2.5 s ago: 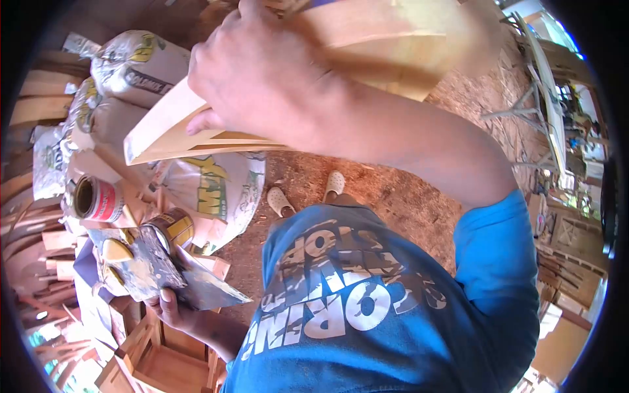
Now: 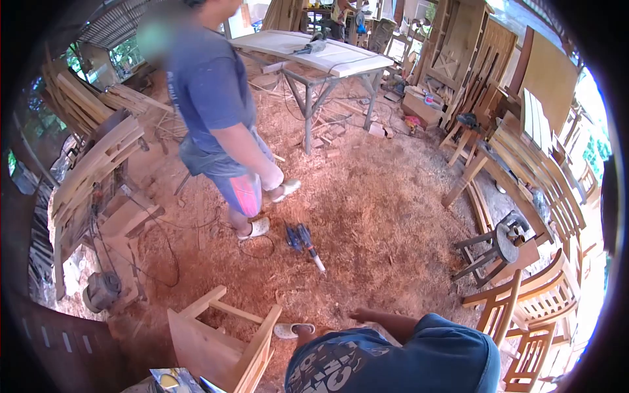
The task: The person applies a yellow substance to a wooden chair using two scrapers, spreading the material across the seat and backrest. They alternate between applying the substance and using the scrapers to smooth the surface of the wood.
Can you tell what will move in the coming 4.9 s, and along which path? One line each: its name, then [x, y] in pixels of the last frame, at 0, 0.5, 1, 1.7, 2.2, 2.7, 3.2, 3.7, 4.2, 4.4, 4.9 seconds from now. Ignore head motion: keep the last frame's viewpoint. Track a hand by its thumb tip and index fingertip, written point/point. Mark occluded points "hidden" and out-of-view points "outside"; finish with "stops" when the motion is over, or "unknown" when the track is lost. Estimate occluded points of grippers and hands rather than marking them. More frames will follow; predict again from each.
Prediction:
high-backed wooden chair: [221, 352] [221, 352] [221, 352] [221, 352] [221, 352] [221, 352] [221, 352] [221, 352] [221, 352] [221, 352] [197, 392]
scraper with yellow putty lumps: [174, 381] [151, 376] [135, 372] [140, 379] outside [285, 365] [230, 330] [235, 318] [245, 289] [230, 311] [203, 299]
dark metal scraper: [212, 386] [188, 383] [169, 380] [164, 363] [193, 358] [265, 330] [235, 315] [211, 300] [219, 276] [205, 298] [179, 293]

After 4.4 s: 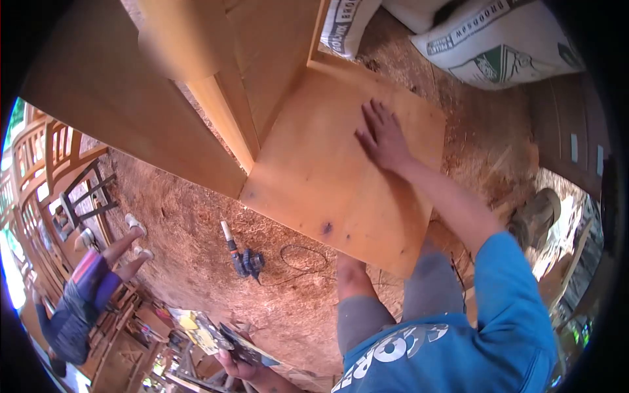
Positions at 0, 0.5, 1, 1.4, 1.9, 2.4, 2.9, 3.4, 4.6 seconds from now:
high-backed wooden chair: [290, 123] [284, 127] [281, 139] [280, 141] [221, 249] [233, 331] [263, 308] [232, 173] [241, 106]
scraper with yellow putty lumps: [200, 330] [248, 353] [265, 378] [286, 364] outside outside outside outside outside
dark metal scraper: [248, 349] [301, 362] [303, 380] [318, 368] outside outside outside outside outside
left hand: [217, 353]/[213, 331] [267, 374]/[254, 354] [283, 390]/[270, 372] [300, 375]/[292, 361] outside outside outside outside outside

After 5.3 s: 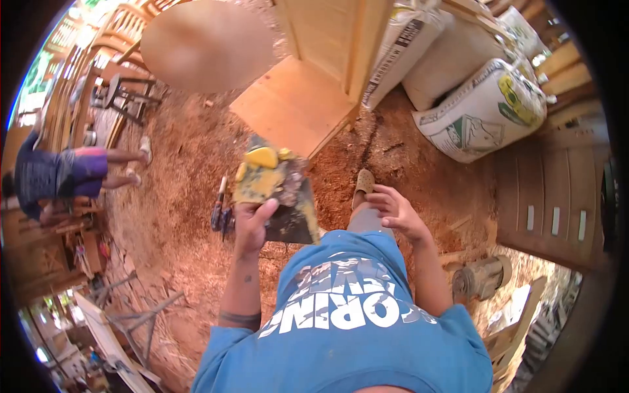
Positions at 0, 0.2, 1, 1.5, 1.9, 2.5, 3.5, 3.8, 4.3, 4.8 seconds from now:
scraper with yellow putty lumps: [268, 177] [263, 166] [338, 99] [334, 125] [348, 131] [371, 141] [361, 142] [354, 141] [349, 146] [341, 145]
dark metal scraper: [293, 222] [288, 213] [269, 97] [294, 73] [277, 73] [289, 81] hidden hidden hidden [304, 149]
left hand: [274, 202]/[277, 186] [271, 192]/[275, 178] [266, 97]/[267, 93] [310, 70]/[306, 68] [294, 68]/[292, 68] [292, 86]/[293, 85] [256, 187]/[257, 189] [325, 101]/[327, 101] [307, 126]/[312, 125] [295, 151]/[298, 151]
right hand: [382, 218]/[374, 188] [307, 178]/[298, 166] [350, 95]/[349, 96] [342, 122]/[344, 122] [357, 128]/[359, 128] [379, 138]/[380, 138] [369, 136]/[367, 136] [362, 136]/[361, 136] [357, 143]/[357, 141] [348, 141]/[349, 140]

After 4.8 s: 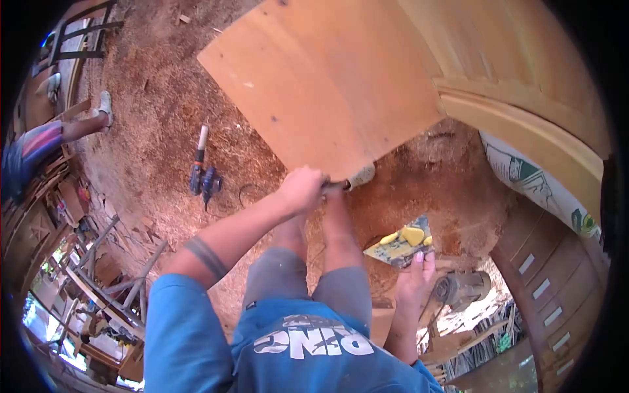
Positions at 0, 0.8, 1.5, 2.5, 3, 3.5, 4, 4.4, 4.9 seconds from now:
scraper with yellow putty lumps: [404, 244] [374, 197] [392, 201] [413, 197] [432, 235] [429, 199] [411, 197] [416, 196] [404, 197]
dark metal scraper: [334, 185] [289, 37] outside [376, 47] [416, 131] outside [420, 146] [422, 144] [394, 144]
left hand: [317, 189]/[323, 184] [282, 34]/[281, 32] outside [374, 37]/[373, 41] [436, 155]/[433, 143] outside [391, 197]/[444, 181] [390, 184]/[440, 170] [368, 185]/[413, 170]
right hand: [419, 255]/[419, 235] [396, 204]/[397, 183] [411, 211]/[407, 193] [436, 212]/[431, 192] [445, 253]/[447, 231] [455, 216]/[449, 198] [439, 190]/[425, 183] [448, 187]/[432, 186] [437, 185]/[420, 189]

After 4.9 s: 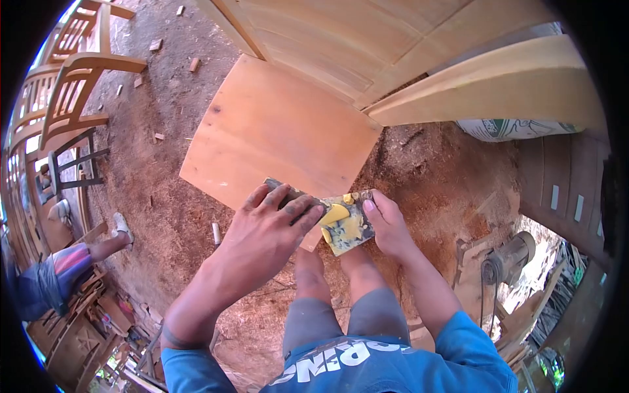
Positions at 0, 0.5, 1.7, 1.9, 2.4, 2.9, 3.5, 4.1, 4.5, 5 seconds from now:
scraper with yellow putty lumps: [345, 222] [339, 230] [278, 192] [268, 184] [284, 203] [283, 205] [278, 205] [281, 210] [273, 207] [265, 208]
dark metal scraper: [293, 196] [293, 194] [215, 137] [218, 124] [248, 53] [233, 59] [236, 53] stops
left hand: [288, 231]/[317, 205] [287, 228]/[318, 202] [206, 139]/[222, 122] [210, 130]/[225, 115] [234, 57]/[249, 54] [242, 75]/[254, 58] [241, 72]/[258, 58] [238, 72]/[252, 58] [242, 73]/[255, 59] [233, 71]/[255, 64]
right hand: [366, 199]/[359, 209] [355, 203]/[344, 206] [297, 165]/[291, 175] [288, 162]/[281, 169] [303, 185]/[297, 191] [303, 187]/[298, 195] [297, 186]/[293, 196] [299, 193]/[297, 203] [290, 189]/[288, 199] [283, 190]/[280, 198]

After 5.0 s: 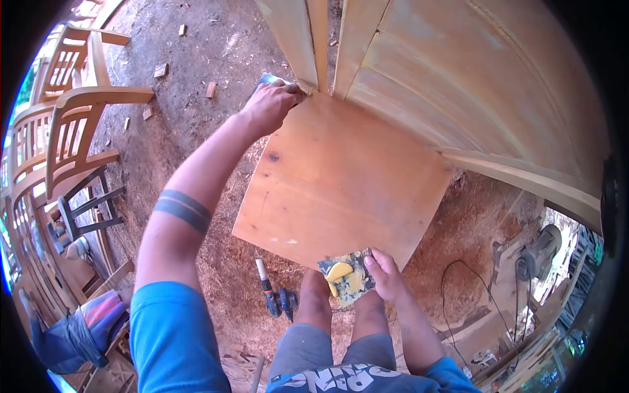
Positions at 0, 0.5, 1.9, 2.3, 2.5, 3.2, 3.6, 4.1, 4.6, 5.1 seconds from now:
scraper with yellow putty lumps: [347, 276] [363, 282] [393, 281] [410, 239] [408, 243] [397, 265] [396, 266] [403, 323] outside outside
dark metal scraper: [275, 84] [279, 108] [291, 118] [358, 260] [375, 280] [334, 282] [327, 315] [306, 318] outside outside
left hand: [278, 109]/[302, 99] [286, 92]/[283, 94] [291, 112]/[298, 100] [349, 275]/[352, 246] [361, 304]/[375, 294] [322, 310]/[339, 292] [325, 336]/[333, 330] [285, 321]/[286, 308] outside unknown
right hand: [367, 256]/[360, 261] [384, 263]/[375, 268] [414, 266]/[402, 260] [442, 236]/[427, 226] [440, 243]/[427, 230] [429, 267]/[418, 248] [433, 273]/[423, 246] [438, 322]/[419, 298] outside outside

